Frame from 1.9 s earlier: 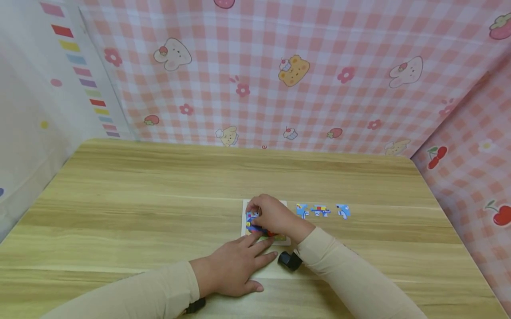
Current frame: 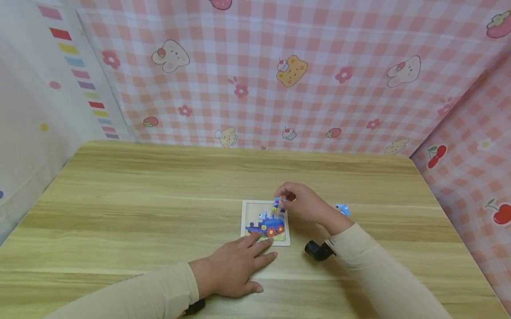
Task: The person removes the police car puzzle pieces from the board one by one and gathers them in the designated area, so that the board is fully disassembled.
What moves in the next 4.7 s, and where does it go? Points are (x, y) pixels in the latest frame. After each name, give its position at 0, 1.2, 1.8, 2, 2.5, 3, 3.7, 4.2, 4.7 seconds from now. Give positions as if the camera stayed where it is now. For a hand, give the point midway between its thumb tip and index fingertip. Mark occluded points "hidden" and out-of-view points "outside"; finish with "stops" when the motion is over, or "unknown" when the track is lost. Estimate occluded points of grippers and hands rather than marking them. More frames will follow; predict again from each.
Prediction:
blue puzzle piece with car hood and headlight: (278, 206) (302, 223) (304, 227) stops
right hand: (276, 200) (298, 218) (298, 223) (297, 224) (297, 223) (293, 212) (270, 208) (264, 213) (263, 215)

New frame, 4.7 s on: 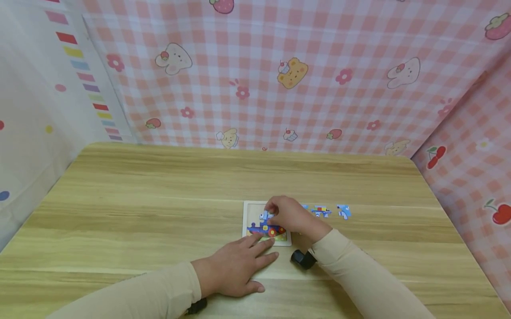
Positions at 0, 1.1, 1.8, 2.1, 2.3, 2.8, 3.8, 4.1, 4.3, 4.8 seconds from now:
blue puzzle piece with car eye and yellow badge: (265, 221) (265, 220) (274, 212) (283, 205) (290, 204) (304, 205) (322, 222) (324, 226) stops
right hand: (265, 215) (264, 212) (272, 203) (281, 198) (287, 196) (301, 197) (317, 213) (318, 218) stops

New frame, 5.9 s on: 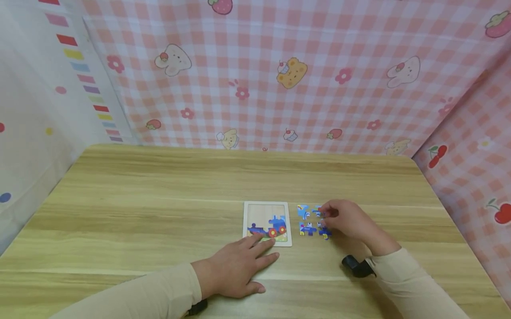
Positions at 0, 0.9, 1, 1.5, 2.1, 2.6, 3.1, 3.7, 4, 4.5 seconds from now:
blue puzzle piece with car rear: (278, 222) (278, 222) (278, 222) (277, 221) (277, 220) (277, 221) (277, 221) (280, 219) (292, 218) (311, 214)
right hand: (315, 217) (280, 215) (278, 215) (275, 218) (275, 217) (276, 216) (277, 215) (280, 211) (290, 210) (312, 208)

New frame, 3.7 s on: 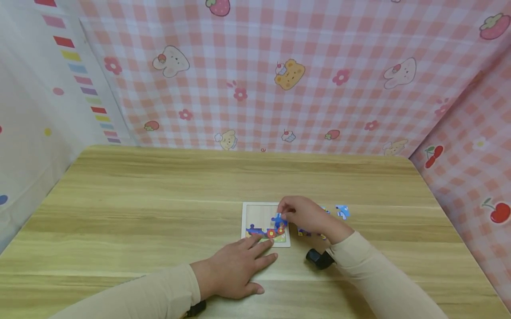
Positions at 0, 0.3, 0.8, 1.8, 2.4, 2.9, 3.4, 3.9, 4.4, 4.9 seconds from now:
blue puzzle piece with car rear: (279, 220) (291, 219) (309, 215) (341, 226) (347, 229) stops
right hand: (278, 212) (288, 211) (310, 209) (335, 221) (340, 225) (340, 226) (339, 226) (339, 225) (328, 217) (311, 213)

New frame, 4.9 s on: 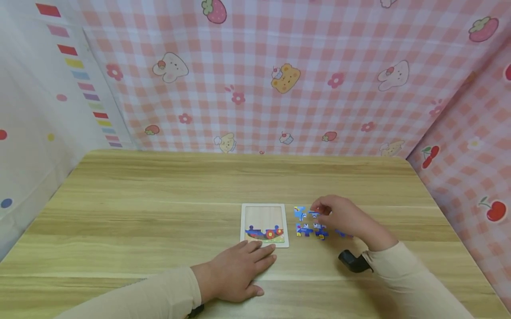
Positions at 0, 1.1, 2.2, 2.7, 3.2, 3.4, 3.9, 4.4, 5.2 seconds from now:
corner puzzle piece with blue bumper: (252, 234) (252, 234) (251, 233) (251, 233) (252, 233) (251, 232) (251, 231) (254, 227) (276, 216)
right hand: (309, 214) (265, 217) (250, 228) (251, 227) (251, 228) (251, 227) (251, 226) (254, 221) (276, 210)

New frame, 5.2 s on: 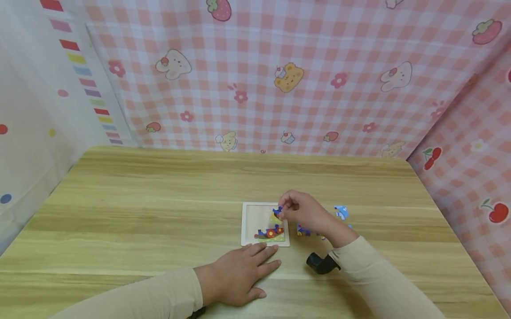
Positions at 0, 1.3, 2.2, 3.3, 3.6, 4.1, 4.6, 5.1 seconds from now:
corner puzzle piece with blue bumper: (278, 215) (304, 241) (306, 251) stops
right hand: (278, 209) (302, 234) (301, 242) (302, 239) (299, 226) (282, 220) (265, 228) (263, 231)

